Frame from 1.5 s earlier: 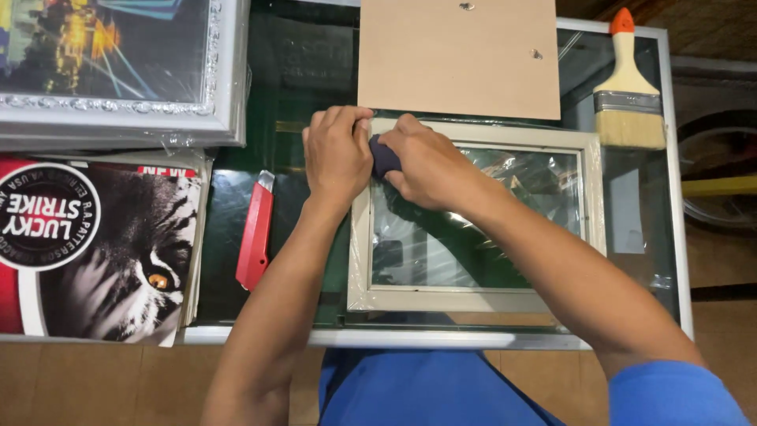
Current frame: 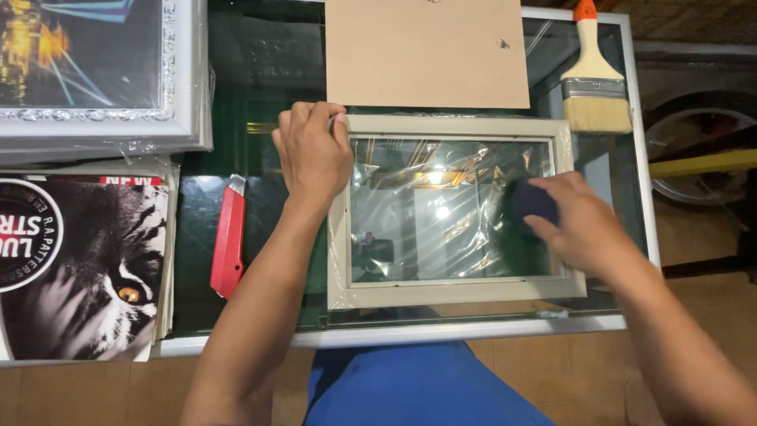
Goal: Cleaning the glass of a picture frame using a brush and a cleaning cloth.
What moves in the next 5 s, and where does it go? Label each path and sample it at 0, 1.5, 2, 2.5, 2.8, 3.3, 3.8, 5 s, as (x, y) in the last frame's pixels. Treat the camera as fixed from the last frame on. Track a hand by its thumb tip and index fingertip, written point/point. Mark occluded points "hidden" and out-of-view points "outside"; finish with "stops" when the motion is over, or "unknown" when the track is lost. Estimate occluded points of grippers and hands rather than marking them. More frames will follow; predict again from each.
dark blue cleaning cloth: (533, 202) (468, 169) (364, 251) (367, 162) (482, 165) (536, 240) (357, 251) (447, 186)
right hand: (534, 226)/(532, 183) (466, 188)/(470, 155) (379, 274)/(363, 238) (373, 184)/(369, 154) (489, 184)/(480, 153) (541, 261)/(530, 217) (368, 279)/(355, 241) (440, 203)/(452, 175)

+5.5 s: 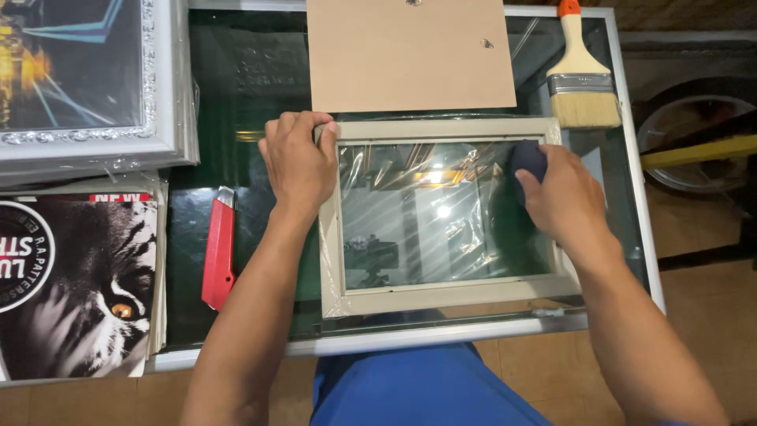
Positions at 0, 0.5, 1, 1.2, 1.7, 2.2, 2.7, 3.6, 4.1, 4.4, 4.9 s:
dark blue cleaning cloth: (528, 161) (347, 156) (355, 165) (364, 160) (529, 166) (420, 247) (532, 212) (417, 179) (514, 171) (367, 169) (357, 258)
right hand: (522, 178)/(544, 152) (359, 177)/(351, 153) (364, 184)/(357, 156) (376, 177)/(373, 156) (536, 179)/(532, 160) (442, 267)/(417, 249) (532, 231)/(534, 203) (417, 203)/(421, 175) (513, 192)/(525, 166) (371, 197)/(366, 161) (380, 278)/(360, 254)

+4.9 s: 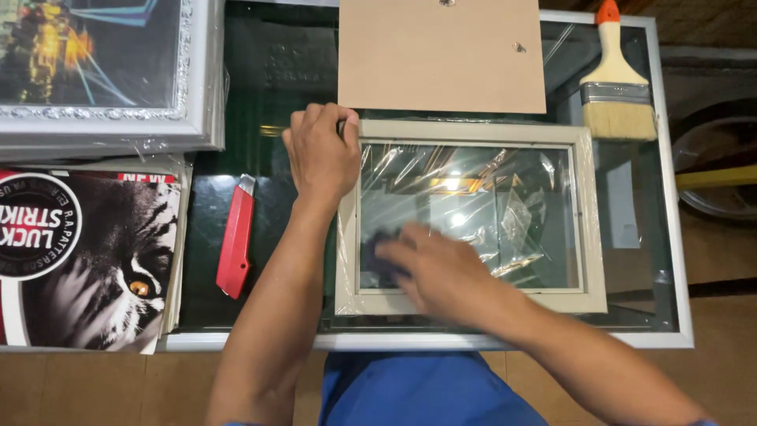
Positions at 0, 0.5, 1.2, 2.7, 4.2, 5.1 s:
dark blue cleaning cloth: (381, 256) (513, 160) (488, 240) (364, 179) (401, 193) (372, 171)
right hand: (403, 277)/(384, 251) (522, 179)/(516, 152) (500, 264)/(488, 236) (365, 204)/(369, 175) (394, 221)/(395, 188) (379, 193)/(368, 165)

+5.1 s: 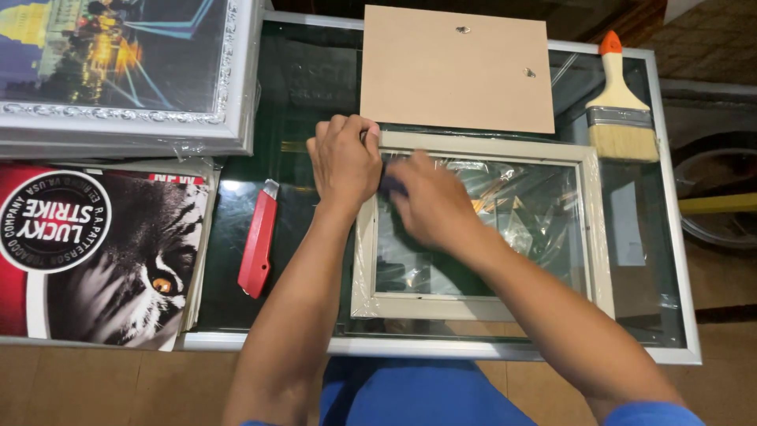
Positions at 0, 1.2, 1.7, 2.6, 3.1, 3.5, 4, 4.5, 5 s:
dark blue cleaning cloth: (392, 180) (574, 276) (391, 271) (532, 192) (416, 182) (465, 167) (567, 183) (392, 170) (551, 221)
right hand: (397, 201)/(388, 174) (593, 297)/(577, 273) (420, 290)/(391, 274) (532, 202)/(545, 188) (419, 202)/(425, 175) (460, 182)/(471, 166) (561, 192)/(579, 178) (396, 189)/(394, 169) (552, 233)/(561, 212)

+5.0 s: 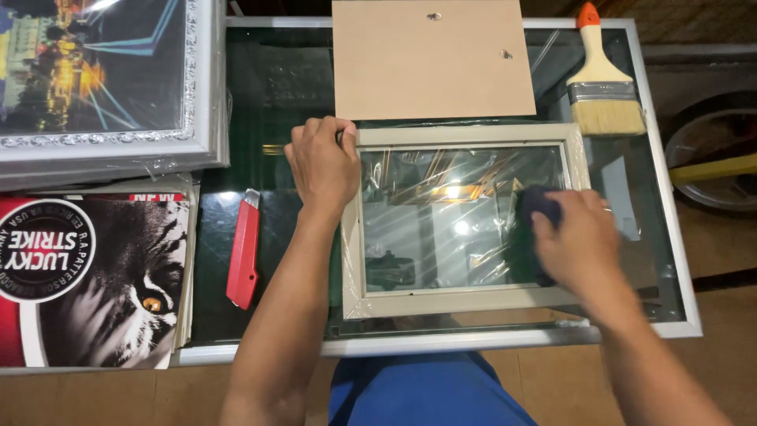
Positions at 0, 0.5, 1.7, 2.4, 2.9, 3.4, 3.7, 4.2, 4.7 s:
dark blue cleaning cloth: (541, 209) (484, 172) (575, 270) (487, 265) (375, 250) (528, 233) (372, 223) (460, 194) (550, 169)
right hand: (542, 222)/(550, 200) (486, 188)/(488, 166) (590, 290)/(572, 263) (514, 284)/(490, 274) (400, 262)/(367, 236) (555, 248)/(528, 225) (391, 234)/(370, 215) (459, 209)/(462, 194) (546, 183)/(566, 167)

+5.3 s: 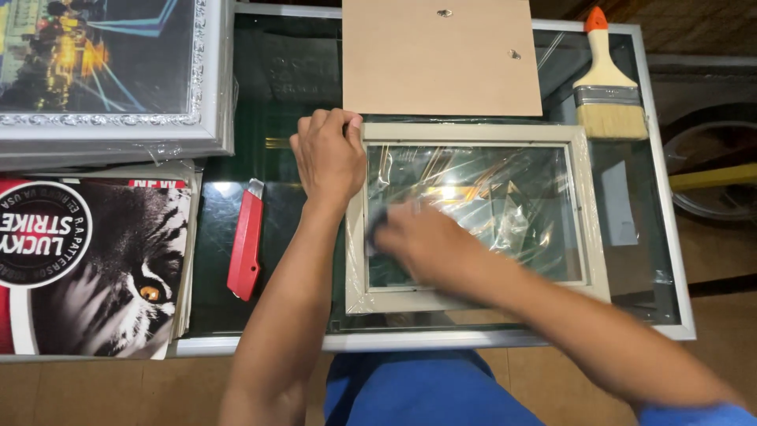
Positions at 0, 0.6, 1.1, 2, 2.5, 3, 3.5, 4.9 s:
dark blue cleaning cloth: (378, 231) (432, 165) (565, 255) (561, 203) (481, 179) (381, 172) (398, 165) (577, 222)
right hand: (393, 246)/(382, 243) (439, 174)/(439, 160) (576, 270)/(563, 252) (548, 212)/(559, 198) (485, 196)/(491, 181) (395, 186)/(401, 172) (403, 180)/(408, 160) (565, 215)/(559, 199)

